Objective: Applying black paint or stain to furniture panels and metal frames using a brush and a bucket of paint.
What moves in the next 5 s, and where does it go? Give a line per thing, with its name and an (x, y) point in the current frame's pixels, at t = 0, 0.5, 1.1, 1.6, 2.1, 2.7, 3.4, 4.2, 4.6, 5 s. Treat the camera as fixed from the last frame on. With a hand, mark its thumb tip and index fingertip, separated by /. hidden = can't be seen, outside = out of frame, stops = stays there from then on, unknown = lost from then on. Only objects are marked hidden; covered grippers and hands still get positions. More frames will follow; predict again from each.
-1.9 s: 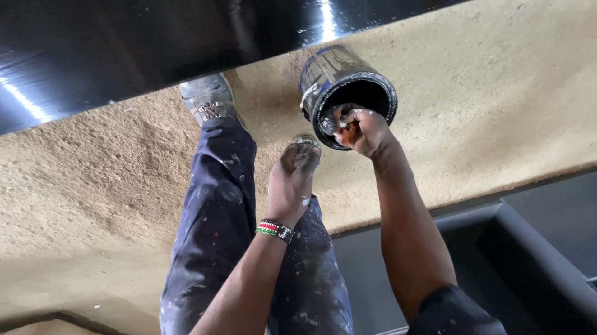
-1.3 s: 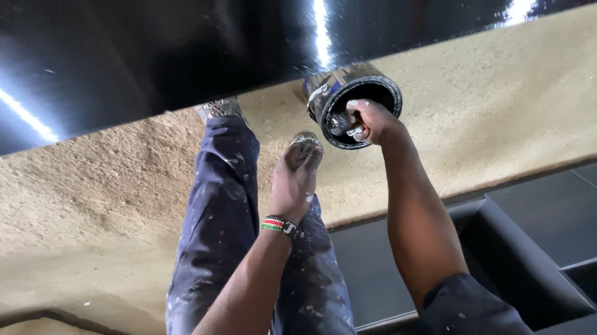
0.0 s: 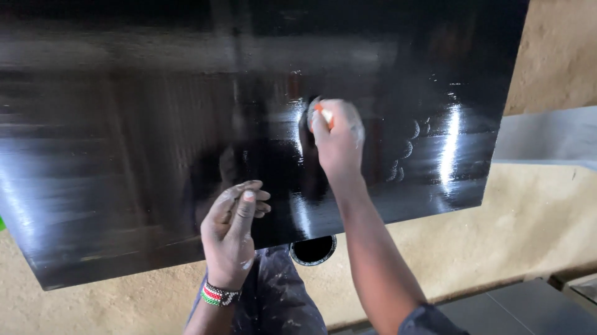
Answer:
paint-soaked orange cloth applicator: (319, 115) (319, 111) (280, 107) (306, 100) (395, 80) (406, 57) (315, 40) (421, 233) (323, 264) (317, 242)
left hand: (249, 194)/(259, 187) (314, 162)/(318, 163) (317, 172)/(327, 183) (295, 177)/(305, 179) (249, 155)/(251, 150) (239, 143)/(232, 129) (197, 127)/(198, 112) (307, 268)/(315, 266) (300, 276)/(307, 269) (318, 272)/(309, 266)
right hand: (321, 114)/(320, 107) (313, 118)/(313, 112) (280, 113)/(279, 105) (302, 100)/(305, 93) (399, 71)/(399, 75) (407, 47)/(410, 45) (317, 40)/(311, 27) (428, 232)/(428, 217) (327, 265)/(327, 269) (317, 245)/(317, 242)

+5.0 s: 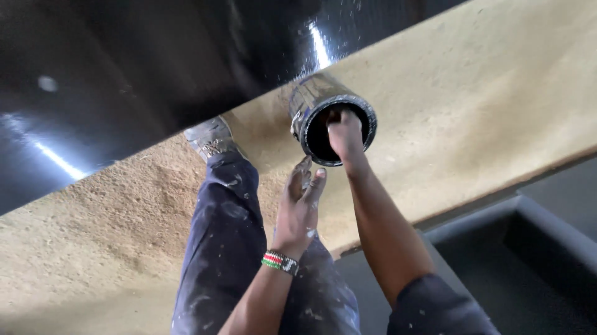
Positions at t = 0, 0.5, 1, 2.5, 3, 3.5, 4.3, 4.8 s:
paint-soaked orange cloth applicator: (334, 117) (333, 136) (309, 140) hidden hidden hidden hidden hidden
left hand: (323, 167)/(309, 161) (311, 168)/(297, 163) (266, 162)/(265, 161) unknown
right hand: (335, 123)/(334, 119) (335, 124)/(333, 128) (311, 128)/(316, 130) unknown

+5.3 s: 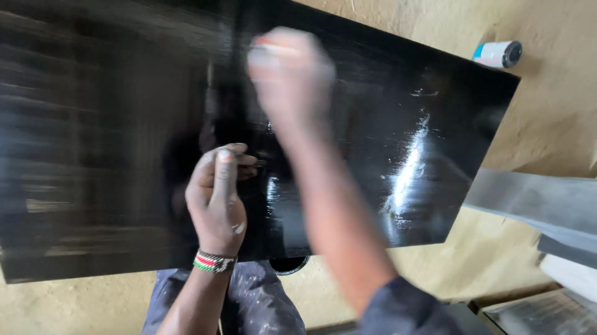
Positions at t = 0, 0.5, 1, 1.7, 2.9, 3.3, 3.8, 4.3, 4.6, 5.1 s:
paint-soaked orange cloth applicator: (262, 47) (420, 107) (120, 151) outside (325, 280) (329, 273) (316, 273) (313, 263) (317, 274) (316, 277)
open can of black paint: (289, 265) (289, 265) (289, 265) (289, 265) (316, 280) (319, 273) stops
left hand: (224, 153)/(244, 150) (210, 170)/(227, 161) (127, 241)/(169, 221) outside (320, 288)/(310, 284) (321, 283)/(312, 278) (323, 290)/(314, 286) (321, 290)/(313, 286) stops
right hand: (259, 58)/(264, 42) (426, 105)/(429, 99) (123, 140)/(136, 147) outside (324, 281)/(325, 281) (329, 274)/(330, 274) (317, 274)/(318, 270) (317, 264)/(314, 261) (319, 270)/(319, 271) (318, 275)/(318, 275)

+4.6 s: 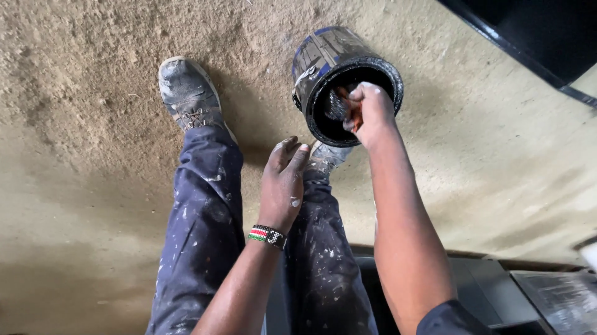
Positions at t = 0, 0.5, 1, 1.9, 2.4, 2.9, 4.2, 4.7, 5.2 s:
paint-soaked orange cloth applicator: (342, 106) (332, 112) (338, 116) (342, 117) (345, 115) (338, 124) (347, 116) (345, 122) (340, 121)
left hand: (310, 142)/(297, 136) (298, 137)/(293, 131) (293, 136)/(291, 129) (283, 132)/(286, 128) (280, 134)/(285, 129) (282, 130)/(285, 129) (292, 148)/(297, 142) (293, 145)/(298, 140) (294, 142)/(297, 137)
right hand: (351, 94)/(352, 97) (337, 102)/(338, 107) (343, 100)/(344, 104) (341, 98)/(346, 103) (349, 101)/(354, 108) (346, 121)/(345, 112) (354, 108)/(354, 105) (340, 104)/(340, 102) (334, 111)/(342, 112)

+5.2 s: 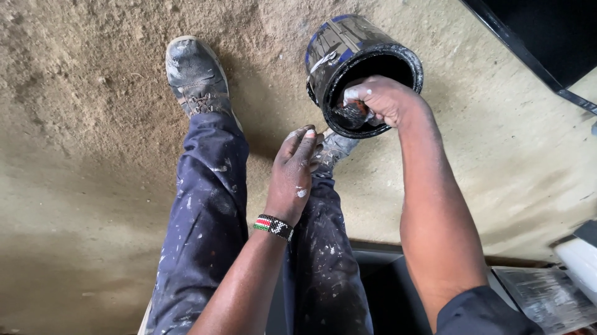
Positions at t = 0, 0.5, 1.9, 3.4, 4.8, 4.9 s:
paint-soaked orange cloth applicator: (353, 113) (345, 115) (423, 174) hidden outside outside
left hand: (315, 129)/(313, 126) (314, 125)/(312, 123) (265, 126)/(264, 152) unknown
right hand: (348, 101)/(355, 103) (341, 106)/(350, 102) (462, 167)/(433, 127) unknown

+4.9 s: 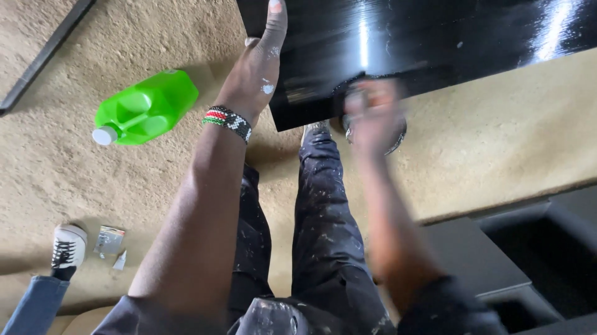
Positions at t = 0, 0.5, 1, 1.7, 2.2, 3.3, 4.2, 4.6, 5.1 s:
paint-soaked orange cloth applicator: (355, 96) (456, 72) (285, 84) (228, 90) (388, 42) (359, 132) (363, 139) (366, 131) (365, 139)
left hand: (274, 4)/(297, 29) (264, 64)/outside outside/(260, 14) outside outside (342, 176)/(357, 168) (359, 167)/(352, 156) (345, 173)/(352, 154) (346, 170)/(353, 147)
right hand: (356, 93)/(361, 85) (471, 62)/(469, 60) (284, 85)/(281, 77) (228, 94)/(232, 95) (402, 26)/(397, 22) (357, 134)/(358, 132) (371, 135)/(368, 134) (362, 127)/(369, 127) (372, 130)/(370, 130)

